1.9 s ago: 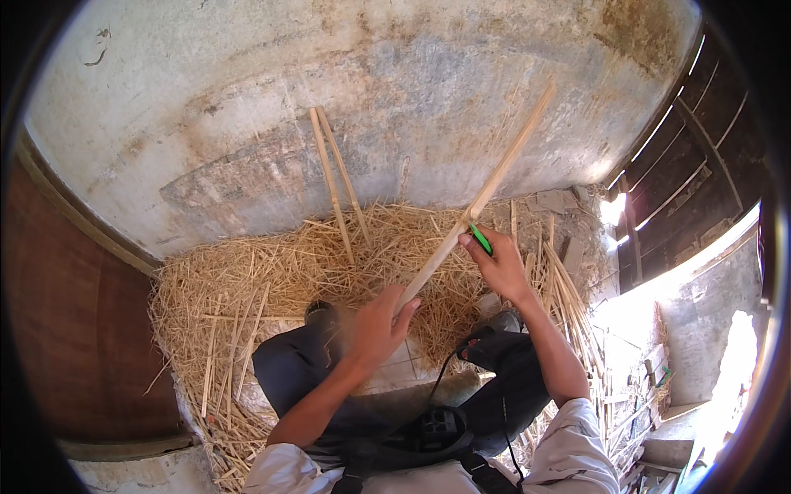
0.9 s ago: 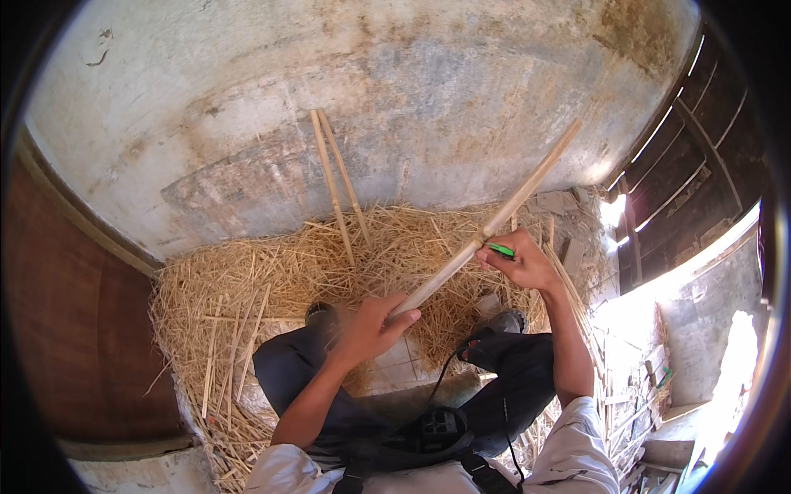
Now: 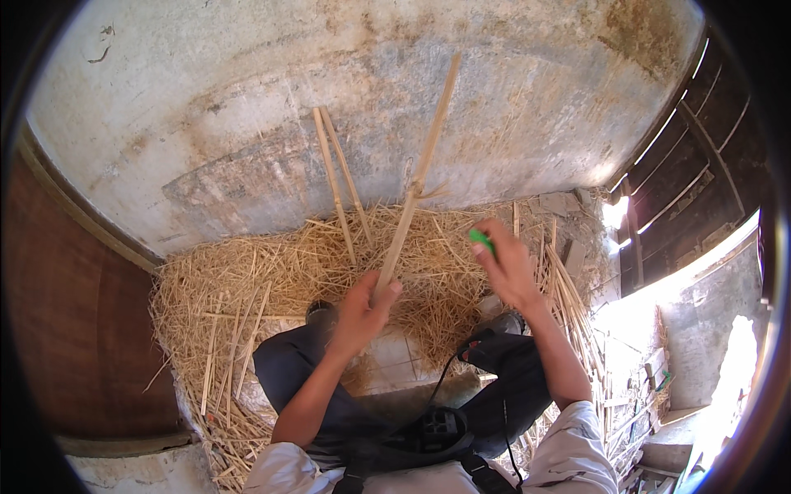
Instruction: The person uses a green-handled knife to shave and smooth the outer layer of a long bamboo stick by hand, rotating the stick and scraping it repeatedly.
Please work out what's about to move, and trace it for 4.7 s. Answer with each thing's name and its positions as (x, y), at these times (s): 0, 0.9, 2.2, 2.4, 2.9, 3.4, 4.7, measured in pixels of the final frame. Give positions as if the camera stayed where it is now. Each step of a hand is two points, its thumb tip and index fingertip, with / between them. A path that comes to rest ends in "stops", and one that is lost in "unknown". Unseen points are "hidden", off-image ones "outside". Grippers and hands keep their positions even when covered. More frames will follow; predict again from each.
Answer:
long bamboo stick: (415, 189) (441, 200) (446, 203) (450, 206) (450, 203) (442, 194) (471, 200)
green-handled knife: (481, 240) (437, 271) (455, 252) (464, 247) (448, 268) (439, 271) (477, 239)
left hand: (398, 285)/(397, 287) (408, 294)/(400, 305) (410, 297)/(399, 311) (413, 299)/(402, 312) (416, 301)/(407, 305) (412, 298)/(396, 302) (422, 306)/(416, 306)
right hand: (471, 247)/(475, 231) (429, 281)/(434, 266) (446, 261)/(451, 246) (458, 249)/(463, 237) (439, 273)/(444, 260) (432, 279)/(437, 264) (467, 241)/(469, 235)

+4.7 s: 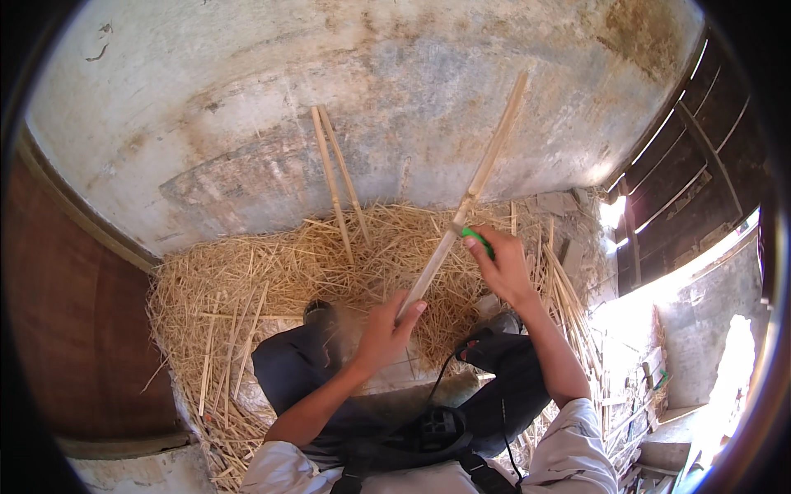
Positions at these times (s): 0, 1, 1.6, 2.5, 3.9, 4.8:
long bamboo stick: (470, 200) (449, 170) (459, 179) (444, 184) (464, 189) (451, 186)
green-handled knife: (476, 238) (442, 264) (466, 240) (446, 268) (467, 249) (447, 261)
left hand: (421, 306)/(415, 306) (410, 296)/(398, 301) (417, 301)/(407, 305) (412, 296)/(415, 300) (414, 302)/(414, 318) (415, 298)/(401, 310)
right hand: (466, 241)/(468, 234) (434, 273)/(441, 259) (457, 244)/(465, 233) (437, 276)/(442, 263) (457, 255)/(461, 248) (438, 268)/(447, 256)

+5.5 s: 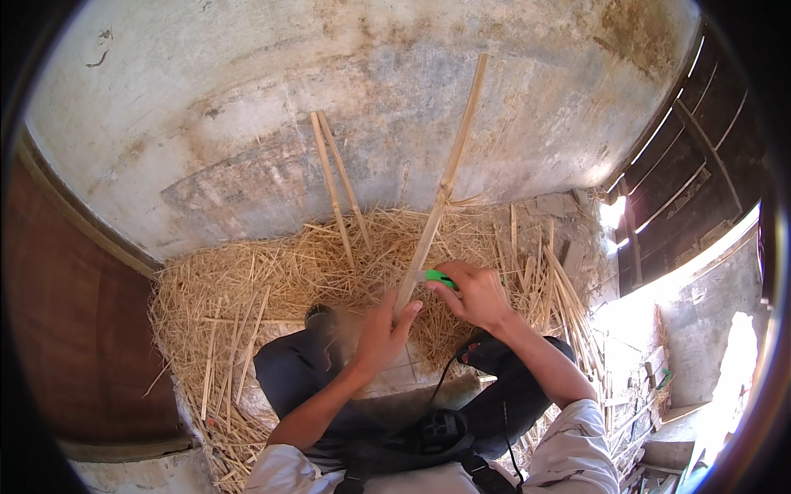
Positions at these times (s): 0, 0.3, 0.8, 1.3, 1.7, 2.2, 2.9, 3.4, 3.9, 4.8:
long bamboo stick: (445, 188) (446, 191) (464, 197) (450, 191) (466, 199) (449, 185) (464, 193) (452, 194) (467, 201) (460, 201)
green-handled knife: (438, 278) (453, 257) (486, 231) (449, 263) (484, 230) (442, 276) (467, 250) (454, 259) (484, 235) (474, 238)
left hand: (419, 304)/(409, 300) (418, 307)/(404, 309) (425, 311)/(408, 312) (419, 308)/(406, 305) (427, 313)/(410, 314) (412, 302)/(412, 316) (415, 305)/(416, 323) (416, 305)/(405, 315) stops
right hand: (431, 285)/(438, 273) (443, 265)/(451, 253) (473, 236)/(480, 228) (441, 269)/(449, 256) (474, 233)/(483, 233) (435, 281)/(442, 268) (457, 257)/(463, 248) (444, 266)/(451, 254) (471, 241)/(479, 231) (465, 241)/(473, 235)

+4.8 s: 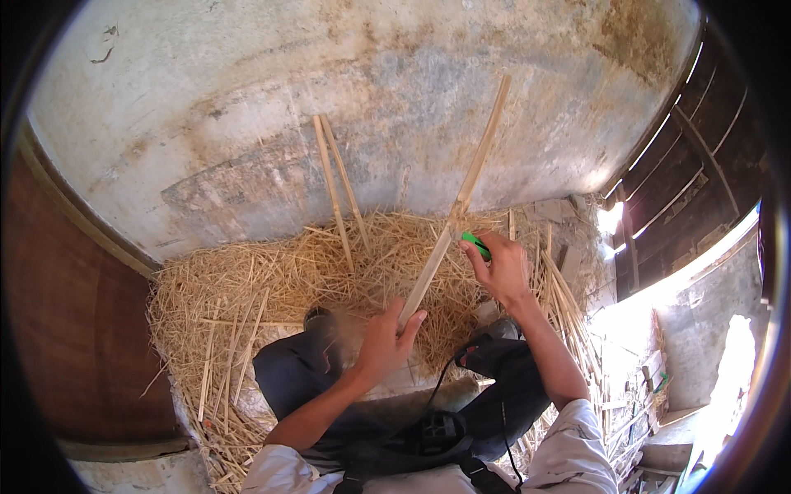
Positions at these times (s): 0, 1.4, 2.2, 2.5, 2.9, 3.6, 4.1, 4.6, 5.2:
long bamboo stick: (460, 205) (450, 192) (476, 195) (450, 178) (443, 168) (512, 217) (433, 169) (452, 178) (446, 176)
green-handled knife: (473, 242) (456, 257) (493, 232) (436, 287) (429, 290) (526, 228) (435, 283) (453, 260) (432, 288)
left hand: (424, 315)/(407, 318) (418, 311)/(405, 307) (426, 315)/(414, 312) (419, 307)/(411, 300) (410, 302)/(400, 301) (437, 330)/(425, 327) (409, 299)/(401, 300) (414, 308)/(403, 310) (416, 307)/(413, 295)
right hand: (465, 245)/(472, 239) (450, 263)/(456, 251) (477, 237)/(483, 232) (429, 295)/(435, 281) (422, 299)/(429, 284) (508, 219)/(507, 213) (429, 289)/(434, 277) (444, 266)/(451, 254) (425, 296)/(430, 282)

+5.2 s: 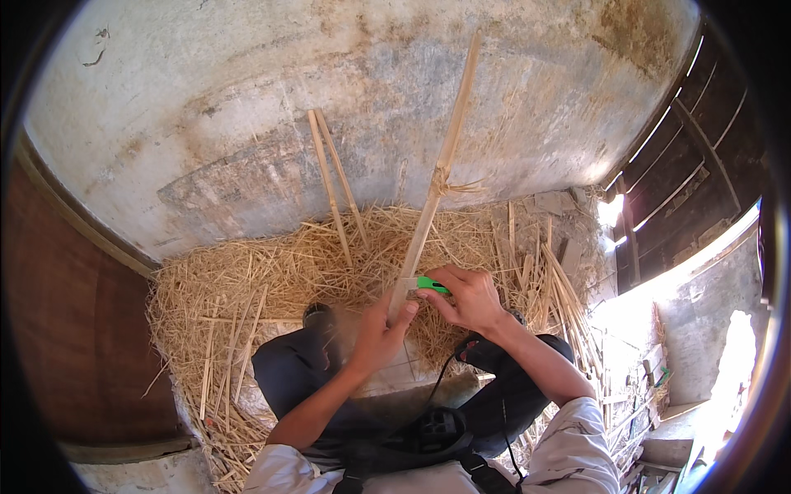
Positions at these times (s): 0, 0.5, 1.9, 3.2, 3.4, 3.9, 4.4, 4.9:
long bamboo stick: (442, 169) (445, 173) (454, 182) (453, 181) (447, 180) (455, 184) (466, 191) (454, 187)
green-handled knife: (430, 284) (448, 260) (441, 269) (439, 275) (432, 280) (458, 249) (479, 232) (458, 251)
left hand: (414, 303)/(410, 290) (410, 303)/(406, 291) (413, 300)/(413, 318) (415, 304)/(415, 297) (412, 302)/(409, 290) (414, 306)/(408, 308) (420, 312)/(410, 308) (415, 308)/(407, 302)
right hand: (423, 292)/(428, 277) (437, 269)/(445, 257) (433, 277)/(439, 263) (431, 283)/(436, 270) (427, 285)/(432, 271) (447, 255)/(453, 242) (468, 235)/(476, 232) (449, 256)/(455, 244)

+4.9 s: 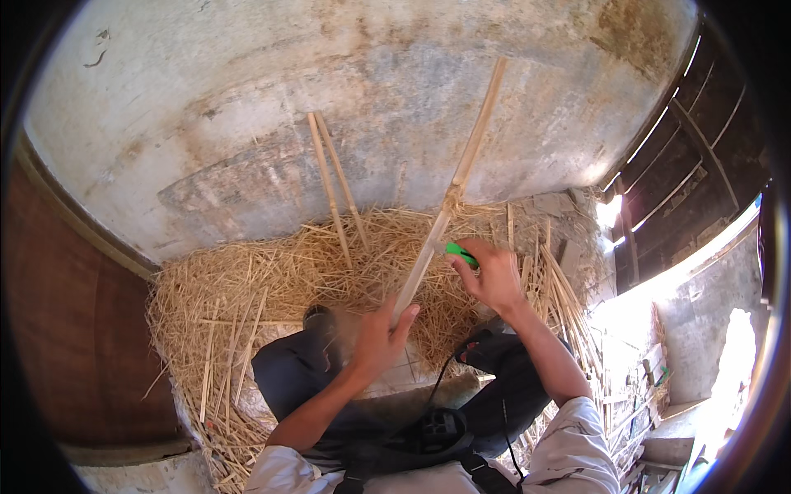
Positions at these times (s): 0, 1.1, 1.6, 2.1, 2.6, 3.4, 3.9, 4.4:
long bamboo stick: (455, 189) (464, 185) (487, 203) (486, 208) (428, 168) (447, 175) (470, 195) (447, 180)
green-handled knife: (459, 252) (505, 229) (494, 226) (500, 227) (516, 216) (434, 273) (482, 228) (426, 285)
left hand: (416, 309)/(408, 303) (412, 302)/(400, 303) (417, 306)/(402, 306) (408, 303)/(399, 305) (388, 285)/(385, 287) (406, 299)/(407, 299) (412, 309)/(402, 330) (402, 295)/(399, 325)
right hand: (450, 257)/(456, 246) (478, 232)/(505, 198) (470, 227)/(469, 223) (482, 238)/(482, 242) (503, 216)/(515, 197) (426, 282)/(430, 265) (469, 233)/(476, 220) (419, 295)/(424, 278)

